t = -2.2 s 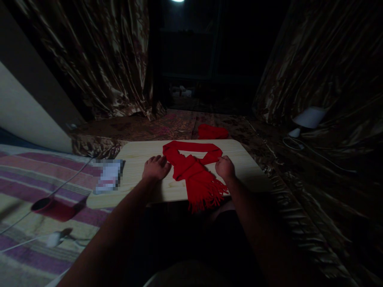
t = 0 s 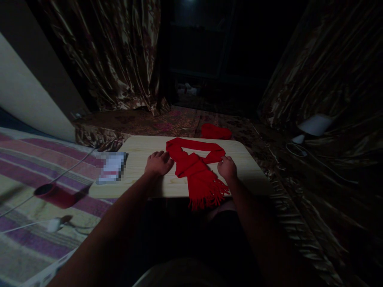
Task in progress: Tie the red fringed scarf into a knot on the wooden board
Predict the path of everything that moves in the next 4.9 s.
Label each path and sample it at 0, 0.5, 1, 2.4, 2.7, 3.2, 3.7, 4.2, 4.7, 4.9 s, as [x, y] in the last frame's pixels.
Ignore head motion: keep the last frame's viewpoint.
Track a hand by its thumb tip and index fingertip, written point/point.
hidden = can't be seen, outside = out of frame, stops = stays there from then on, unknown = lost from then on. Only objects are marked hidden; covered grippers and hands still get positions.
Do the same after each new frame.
left hand: [172, 160]/[170, 154] [172, 160]/[170, 154] [171, 158]/[170, 151] [179, 156]/[179, 152] [180, 157]/[179, 152] [174, 151]/[176, 147] [184, 169]/[181, 159] stops
right hand: [222, 162]/[221, 158] [222, 162]/[222, 158] [225, 161]/[224, 156] [211, 151]/[209, 152] [211, 155]/[210, 158] [215, 156]/[213, 156] [218, 169]/[213, 165] [213, 166]/[211, 169] [199, 165]/[197, 164] [200, 180]/[199, 178]

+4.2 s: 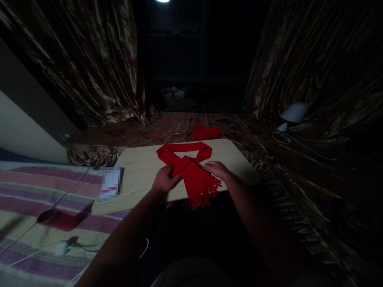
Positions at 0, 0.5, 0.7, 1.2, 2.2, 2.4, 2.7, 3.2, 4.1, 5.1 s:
right hand: [204, 166]/[203, 169] [191, 168]/[189, 168] [193, 181]/[192, 180] [204, 166]/[206, 170] [193, 166]/[191, 162] stops

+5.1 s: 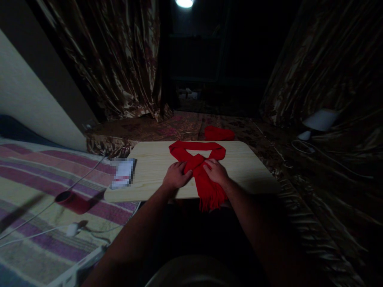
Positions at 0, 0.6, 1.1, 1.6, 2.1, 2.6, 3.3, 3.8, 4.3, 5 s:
left hand: [191, 171]/[189, 163] [191, 171]/[190, 161] [190, 170]/[190, 160] [192, 173]/[190, 161] [191, 172]/[187, 163] [190, 170]/[186, 163] [195, 179]/[199, 177] [196, 177]/[199, 174] [196, 176]/[196, 176] [195, 173]/[194, 163]
right hand: [204, 165]/[203, 161] [207, 158]/[205, 160] unknown

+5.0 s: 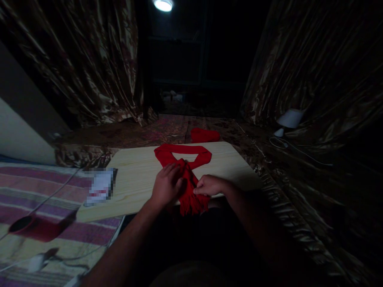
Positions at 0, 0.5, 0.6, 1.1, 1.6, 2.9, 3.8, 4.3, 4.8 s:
left hand: [181, 178]/[180, 168] [191, 178]/[185, 165] [192, 177]/[186, 164] [196, 176]/[188, 163] [172, 165]/[174, 166] [176, 168]/[175, 165] [181, 175]/[183, 167] stops
right hand: [194, 193]/[201, 197] [194, 179]/[191, 172] [194, 176]/[192, 170] [201, 168]/[201, 168] [202, 162]/[203, 163] [188, 154]/[190, 156] [185, 160]/[184, 159] [185, 157]/[186, 150] [184, 164]/[184, 159]

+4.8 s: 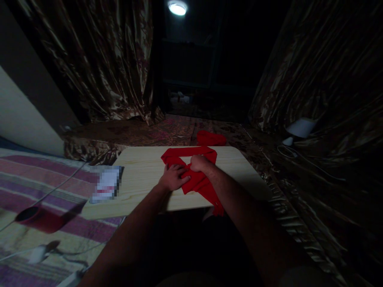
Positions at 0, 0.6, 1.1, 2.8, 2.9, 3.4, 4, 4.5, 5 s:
red fringed scarf: [196, 177] [202, 170] [195, 175] [197, 170] [198, 169] [200, 166] [198, 170] [198, 169] [202, 166]
left hand: [190, 177]/[189, 170] [188, 173]/[188, 171] [184, 172]/[187, 169] [188, 181]/[190, 169] [190, 183]/[191, 167] [185, 179]/[190, 170] [182, 178]/[187, 173] unknown
right hand: [191, 166]/[191, 161] [220, 141]/[219, 139] [202, 180]/[198, 171] [231, 164]/[227, 159] [232, 158]/[231, 151] [260, 149]/[263, 147] [202, 168]/[201, 163] [212, 186]/[209, 184] [237, 159]/[235, 158]

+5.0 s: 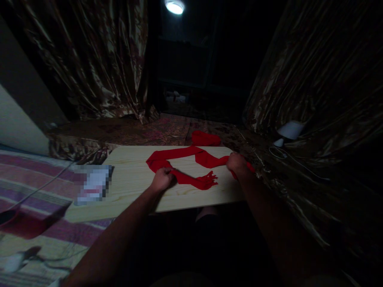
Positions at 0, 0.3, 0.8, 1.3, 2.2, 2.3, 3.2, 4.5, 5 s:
left hand: [172, 177]/[176, 174] [169, 169]/[172, 166] [165, 169]/[164, 163] [166, 171]/[163, 161] [167, 170]/[164, 160] [168, 169]/[164, 160] [167, 168]/[166, 159] [170, 161]/[170, 154] [169, 161]/[169, 159]
right hand: [230, 160]/[227, 158] [194, 175]/[193, 172] [192, 183]/[186, 180] [187, 183]/[189, 181] [195, 204]/[197, 199] [197, 186]/[201, 187] [225, 183]/[222, 178] [211, 154]/[211, 147] [211, 155]/[212, 154]

